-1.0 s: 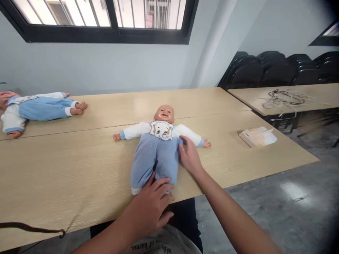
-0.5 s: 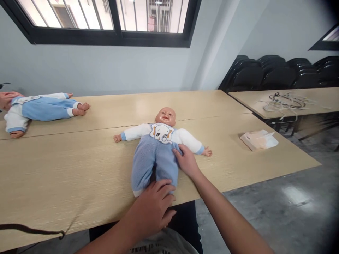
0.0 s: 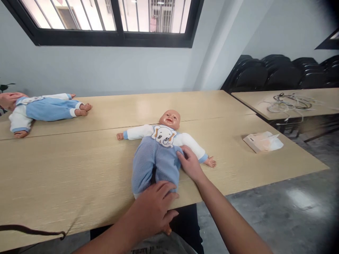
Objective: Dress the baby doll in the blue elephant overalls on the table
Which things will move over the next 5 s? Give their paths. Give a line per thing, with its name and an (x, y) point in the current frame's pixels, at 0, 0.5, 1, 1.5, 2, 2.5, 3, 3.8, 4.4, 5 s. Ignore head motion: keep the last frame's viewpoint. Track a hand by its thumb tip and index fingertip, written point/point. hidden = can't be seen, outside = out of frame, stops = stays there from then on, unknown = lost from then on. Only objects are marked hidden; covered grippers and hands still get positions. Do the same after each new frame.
baby doll in blue overalls: (161, 148) (161, 146) (160, 134) (158, 135) (158, 135) (158, 133) (159, 135) stops
left hand: (175, 210)/(179, 198) (149, 137)/(149, 133) (147, 131)/(146, 133) (137, 128)/(138, 129) (146, 119)/(147, 123) (165, 171)/(164, 167) (173, 193)/(173, 189) (173, 195)/(174, 187) (172, 194)/(169, 186) (174, 196)/(178, 190)
right hand: (177, 150)/(177, 153) (164, 164)/(173, 151) (169, 136)/(173, 133) (175, 133)/(177, 132) (170, 119)/(171, 124) (169, 160)/(168, 158) (177, 174)/(174, 172) (183, 182)/(183, 178) (172, 183)/(172, 186) (185, 176)/(181, 178)

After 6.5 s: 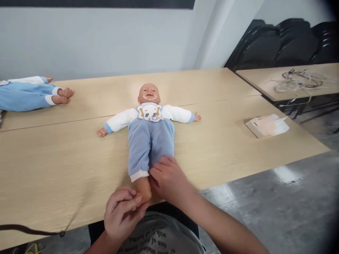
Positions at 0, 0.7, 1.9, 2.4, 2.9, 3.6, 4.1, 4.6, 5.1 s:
left hand: (141, 196)/(140, 200) (149, 196)/(151, 196) (167, 210)/(165, 199) (168, 191)/(170, 188) (166, 193)/(169, 188) (163, 202)/(166, 196) (165, 213)/(162, 200) (141, 163)/(141, 143) (124, 119)/(124, 111)
right hand: (150, 176)/(155, 181) (165, 124)/(164, 124) (167, 132)/(164, 129) (167, 141)/(164, 139) (169, 135)/(168, 137) (175, 136)/(173, 134) (176, 130)/(176, 123) (174, 169)/(157, 157) (164, 117)/(164, 107)

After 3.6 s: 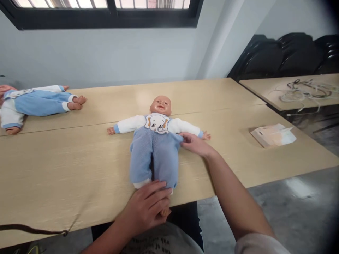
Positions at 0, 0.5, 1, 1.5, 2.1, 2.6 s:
baby doll in blue overalls: (156, 138) (157, 136) (159, 135) (157, 135) (160, 128) (170, 118)
left hand: (166, 207)/(170, 202) (168, 219)/(166, 206) (146, 167)/(146, 148) (131, 125)/(131, 117) (150, 143)/(155, 131) (139, 136)/(142, 128)
right hand: (179, 143)/(176, 140) (180, 137)/(180, 130) (178, 174)/(161, 163) (169, 123)/(168, 115) (159, 154)/(151, 137) (161, 142)/(159, 128)

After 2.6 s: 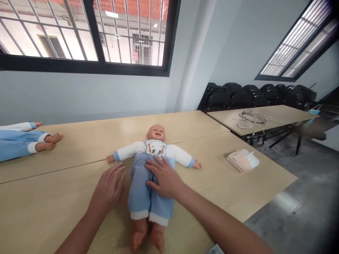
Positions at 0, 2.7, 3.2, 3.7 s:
baby doll in blue overalls: (154, 162) (183, 112) stops
baby doll in white top: (6, 143) (6, 143) outside (0, 128)
blue elephant overalls: (12, 145) (12, 145) (1, 136) (3, 124)
left hand: (121, 178)/(125, 167) outside (16, 125)/(23, 130) outside
right hand: (146, 183)/(144, 166) (160, 141)/(160, 139) stops

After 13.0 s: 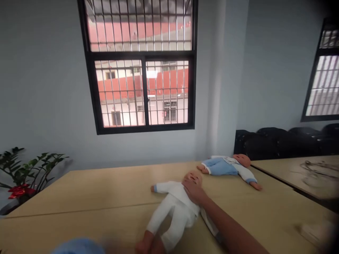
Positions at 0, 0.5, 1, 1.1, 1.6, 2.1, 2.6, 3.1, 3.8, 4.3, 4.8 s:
blue elephant overalls: hidden hidden (140, 220) (152, 196) (174, 216) (181, 227) outside outside (203, 251) (204, 246) (201, 239)
right hand: (185, 185)/(181, 184) (183, 202)/(184, 207) outside/(136, 246) (154, 225)/(151, 212) outside/(181, 237) (191, 245)/(188, 220) outside (186, 212)/(182, 204) (196, 213)/(193, 200) (202, 209)/(201, 211) unknown

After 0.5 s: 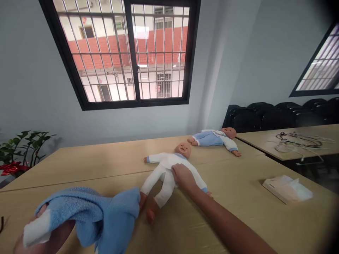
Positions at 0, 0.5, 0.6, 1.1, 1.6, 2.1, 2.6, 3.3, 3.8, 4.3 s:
blue elephant overalls: hidden (133, 186) (143, 166) (164, 180) (171, 188) (183, 212) (185, 221) (188, 203) (189, 200) (187, 195)
right hand: (173, 169)/(174, 173) (129, 241)/(130, 205) (147, 188)/(144, 179) (181, 212)/(170, 196) (178, 199)/(177, 182) (195, 240)/(184, 224) (176, 177)/(173, 171) (184, 177)/(183, 167) (190, 174)/(189, 175) unknown

